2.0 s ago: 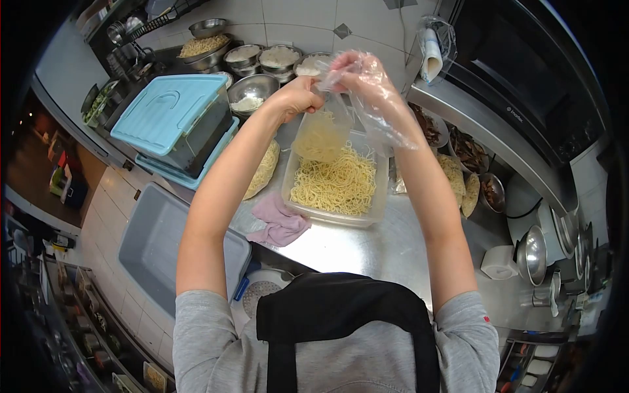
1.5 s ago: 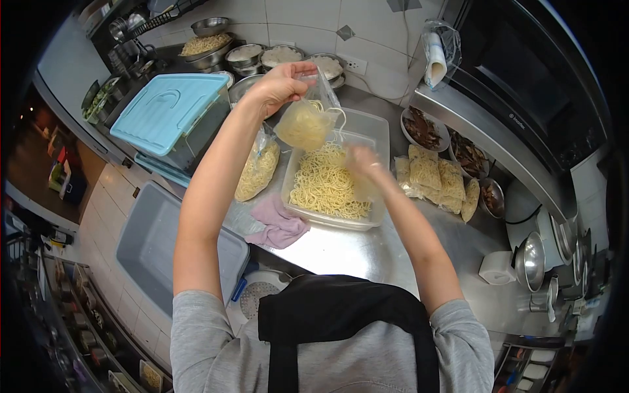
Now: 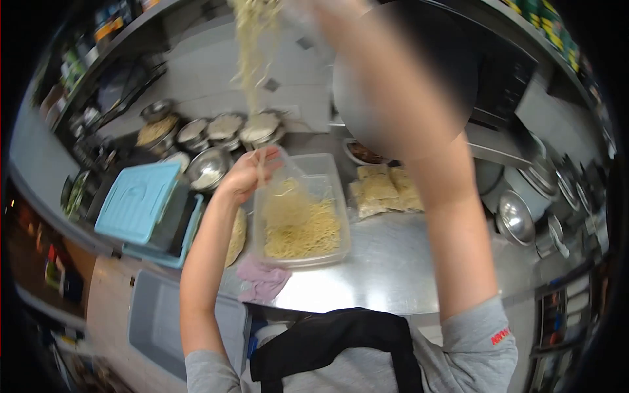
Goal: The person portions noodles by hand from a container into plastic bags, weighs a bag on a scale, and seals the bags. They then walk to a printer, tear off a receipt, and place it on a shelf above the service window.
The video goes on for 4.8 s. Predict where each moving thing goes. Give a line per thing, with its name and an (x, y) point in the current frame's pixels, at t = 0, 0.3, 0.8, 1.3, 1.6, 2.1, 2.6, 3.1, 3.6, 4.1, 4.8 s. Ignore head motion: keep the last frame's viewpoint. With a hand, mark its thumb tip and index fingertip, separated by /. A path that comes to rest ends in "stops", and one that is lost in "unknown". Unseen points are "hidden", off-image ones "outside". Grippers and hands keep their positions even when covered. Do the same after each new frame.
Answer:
clear plastic bag of noodles: hidden (288, 198) (290, 194) (289, 205) (294, 215) (286, 200) (287, 204) (306, 212) (273, 231) (267, 235) (268, 237)

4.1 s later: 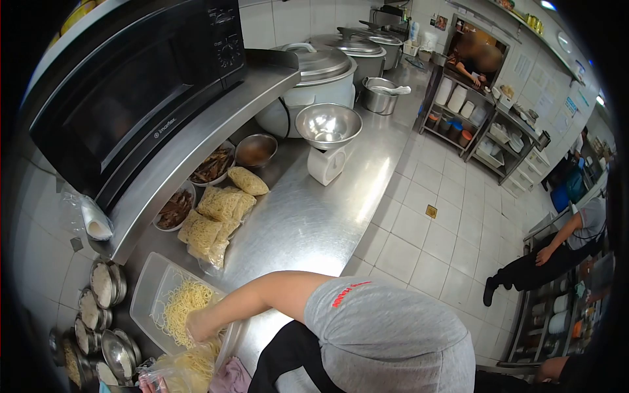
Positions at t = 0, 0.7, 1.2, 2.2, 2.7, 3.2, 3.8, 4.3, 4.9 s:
clear plastic bag of noodles: (182, 373) (183, 377) (171, 371) (167, 356) (164, 333) (158, 341) (150, 341) (140, 353) (158, 375)
handful of yellow noodles: hidden (112, 311) (69, 304) (129, 340) hidden hidden hidden hidden hidden
left hand: outside/(142, 380) outside/(141, 378) (152, 377)/(126, 350) (136, 345)/(119, 326) (142, 340)/(122, 313) (134, 332)/(113, 315) (131, 342)/(113, 323) (119, 352)/(98, 330) (139, 375)/(114, 351)
right hand: (205, 332)/(204, 329) (117, 305)/(106, 295) (56, 297)/(54, 292) (125, 334)/(112, 329) (124, 323)/(119, 317) (158, 318)/(150, 305) (104, 294)/(100, 294) (173, 294)/(163, 284) (95, 308)/(94, 293)

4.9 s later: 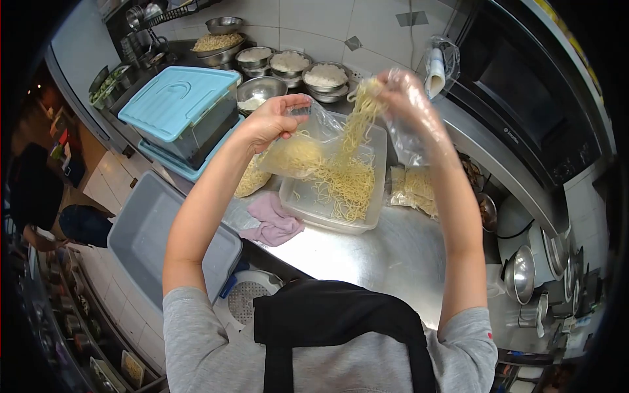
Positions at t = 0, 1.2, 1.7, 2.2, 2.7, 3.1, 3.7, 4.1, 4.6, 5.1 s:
clear plastic bag of noodles: (297, 150) (310, 170) (316, 165) (322, 161) (327, 157) (328, 158) (405, 176) (537, 281) (543, 279) (533, 296)
handful of yellow noodles: (362, 113) (382, 55) hidden hidden hidden hidden hidden hidden hidden hidden
left hand: (294, 127)/(308, 97) (304, 147)/(321, 117) unknown

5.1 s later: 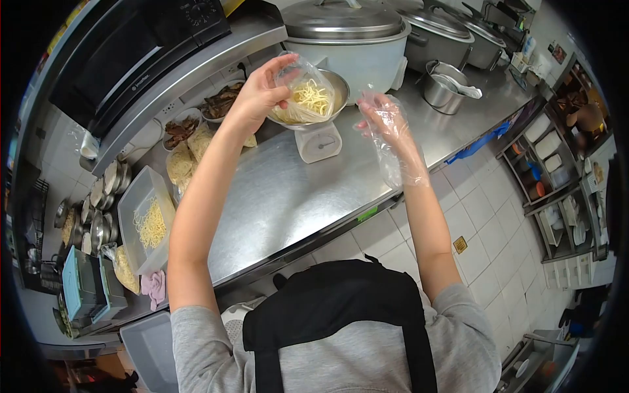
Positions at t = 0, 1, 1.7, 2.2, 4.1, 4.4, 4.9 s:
clear plastic bag of noodles: (306, 97) (289, 70) (90, 276) (99, 278) (108, 270) (104, 275) (103, 276)
left hand: (289, 91)/(297, 56) (260, 47)/(273, 19) (77, 284)/(71, 249) (87, 283)/(83, 259) (92, 258)/(92, 239) (89, 267)/(86, 248) (90, 276)/(85, 253)
right hand: (363, 103)/(365, 96) (361, 93)/(370, 86) (149, 205)/(148, 202) (104, 219)/(103, 218) unknown

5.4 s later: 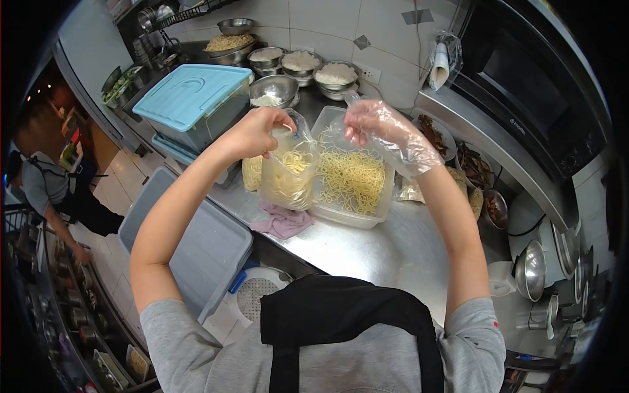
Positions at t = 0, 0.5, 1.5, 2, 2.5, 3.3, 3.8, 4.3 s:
clear plastic bag of noodles: (290, 171) (285, 175) (316, 174) (467, 252) (467, 286) (479, 295) (485, 306) (481, 299)
left hand: (267, 143)/(291, 127) (265, 142)/(287, 120) (315, 147)/(337, 119) (468, 226)/(490, 208) (472, 264)/(488, 255) (476, 275)/(484, 279) (498, 285)/(494, 280) (464, 304)/(486, 278)
right hand: (350, 119)/(350, 123) (322, 190)/(313, 186) (362, 142)/(359, 143) (573, 207)/(560, 208) (495, 292)/(493, 281) (497, 307)/(501, 303) (499, 322)/(502, 320) (500, 316)/(507, 312)

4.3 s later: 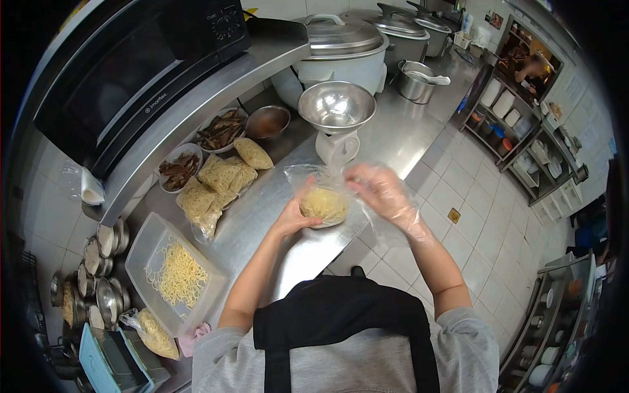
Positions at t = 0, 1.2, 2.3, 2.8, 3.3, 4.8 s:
clear plastic bag of noodles: (323, 202) (315, 210) (317, 206) (317, 214) (312, 209) (237, 148)
left hand: (324, 220)/(313, 176) (314, 182)/(312, 191) (307, 206)/(307, 207) (308, 208)/(312, 212) (296, 200)/(296, 199) (194, 333)/(181, 325)
right hand: (351, 189)/(351, 176) (324, 183)/(324, 176) (327, 206)/(326, 196) (322, 204)/(325, 205) (314, 186)/(318, 192) (237, 136)/(239, 128)

